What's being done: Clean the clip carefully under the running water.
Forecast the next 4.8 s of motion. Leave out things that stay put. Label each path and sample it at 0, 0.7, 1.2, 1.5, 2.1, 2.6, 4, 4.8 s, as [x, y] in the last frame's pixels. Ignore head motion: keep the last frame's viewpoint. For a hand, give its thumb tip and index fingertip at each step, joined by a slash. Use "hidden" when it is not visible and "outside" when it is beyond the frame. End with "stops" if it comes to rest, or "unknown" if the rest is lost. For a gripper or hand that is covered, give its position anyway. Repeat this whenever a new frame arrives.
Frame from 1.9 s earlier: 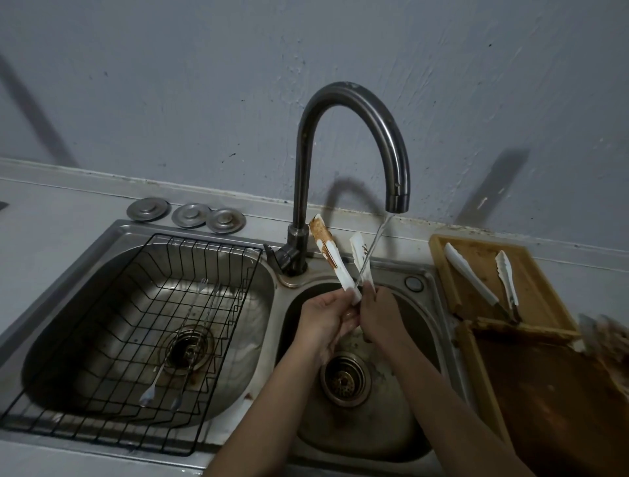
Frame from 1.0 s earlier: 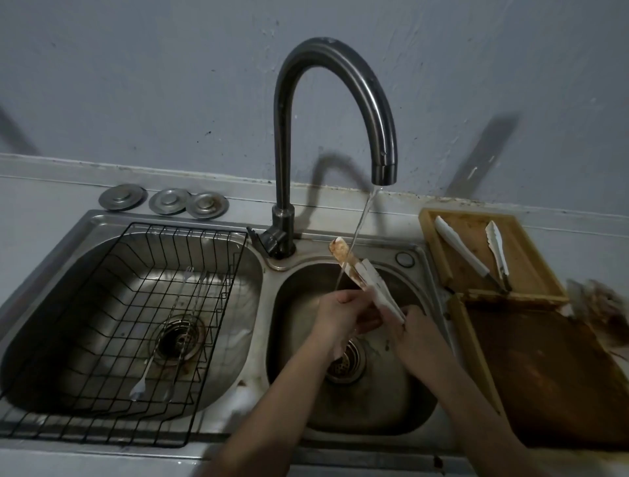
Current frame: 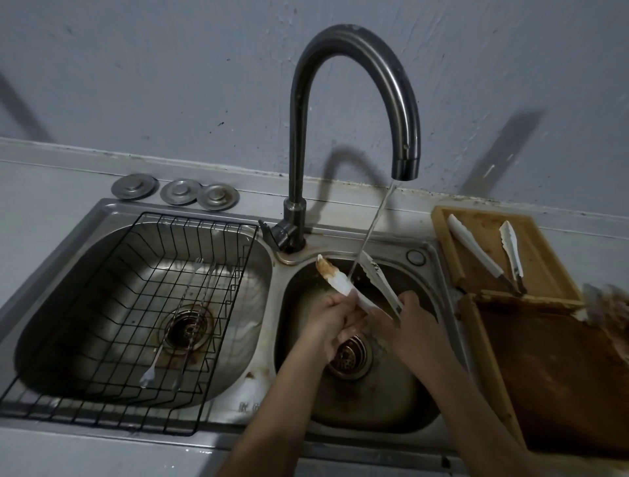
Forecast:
white plastic tongs (clip): [370, 294] [370, 298] [376, 304] [383, 303] [389, 309] [395, 314] [410, 301] [401, 298]
left hand: [356, 292]/[364, 300] [349, 288]/[359, 300] [344, 278]/[353, 297] [339, 264]/[358, 297] [371, 292]/[374, 307] [340, 275]/[370, 320] [352, 283]/[360, 286] [347, 280]/[357, 283]
right hand: [368, 304]/[391, 302] [373, 317]/[387, 312] [373, 328]/[399, 298] [384, 329]/[409, 300] [395, 343]/[413, 316] [423, 356]/[420, 316] [442, 304]/[447, 320] [430, 315]/[425, 316]

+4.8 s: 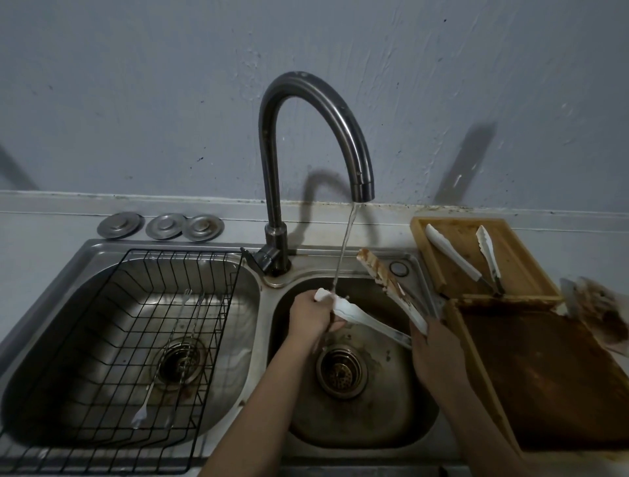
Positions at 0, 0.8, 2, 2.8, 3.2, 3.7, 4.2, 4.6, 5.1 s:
white plastic tongs (clip): [384, 310] [365, 308] [349, 297] [328, 301] [344, 310] [343, 322] [353, 329] [364, 335] [367, 314]
left hand: [331, 297]/[341, 300] [325, 276]/[334, 274] [353, 300]/[350, 304] [330, 299]/[341, 311] [348, 311]/[348, 312] [350, 309]/[345, 334] [303, 305]/[334, 324] [328, 306]/[348, 329] [320, 293]/[320, 293]
right hand: [413, 324]/[409, 326] [388, 315]/[384, 343] [368, 298]/[352, 317] [330, 289]/[352, 312] [358, 315]/[360, 321] [357, 321]/[361, 344] [372, 328]/[377, 362] [387, 338]/[390, 368] [367, 343]/[380, 310]

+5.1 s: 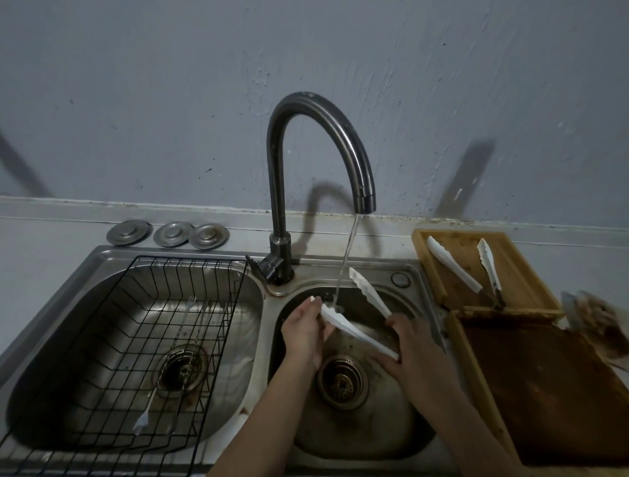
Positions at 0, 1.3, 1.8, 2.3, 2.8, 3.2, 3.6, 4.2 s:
white plastic tongs (clip): [369, 324] [365, 315] [344, 308] [336, 301] [337, 297] [339, 291] [331, 292] [333, 297]
left hand: [323, 302]/[322, 302] [339, 297]/[340, 277] [317, 277]/[325, 275] [297, 278]/[291, 263] [334, 315]/[346, 307] [324, 297]/[337, 292] [309, 268]/[305, 261] [278, 285]/[246, 278]
right hand: [369, 352]/[382, 319] [369, 346]/[387, 341] [359, 333]/[369, 324] [358, 308]/[370, 315] [323, 235]/[327, 260] [340, 219]/[333, 245] [358, 280]/[369, 300] [343, 286]/[323, 321]

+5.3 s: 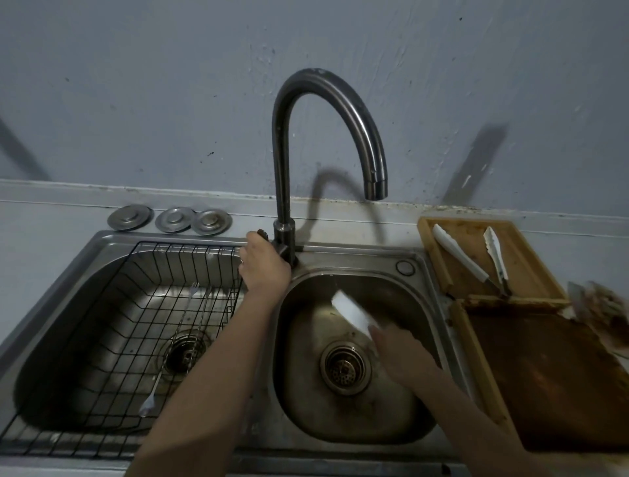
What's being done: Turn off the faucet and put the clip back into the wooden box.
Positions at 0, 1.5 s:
white plastic tongs (clip): [363, 322] [494, 259]
left hand: [277, 259]/[260, 241] [437, 296]/[458, 269]
right hand: [370, 324]/[377, 335] [491, 266]/[516, 250]

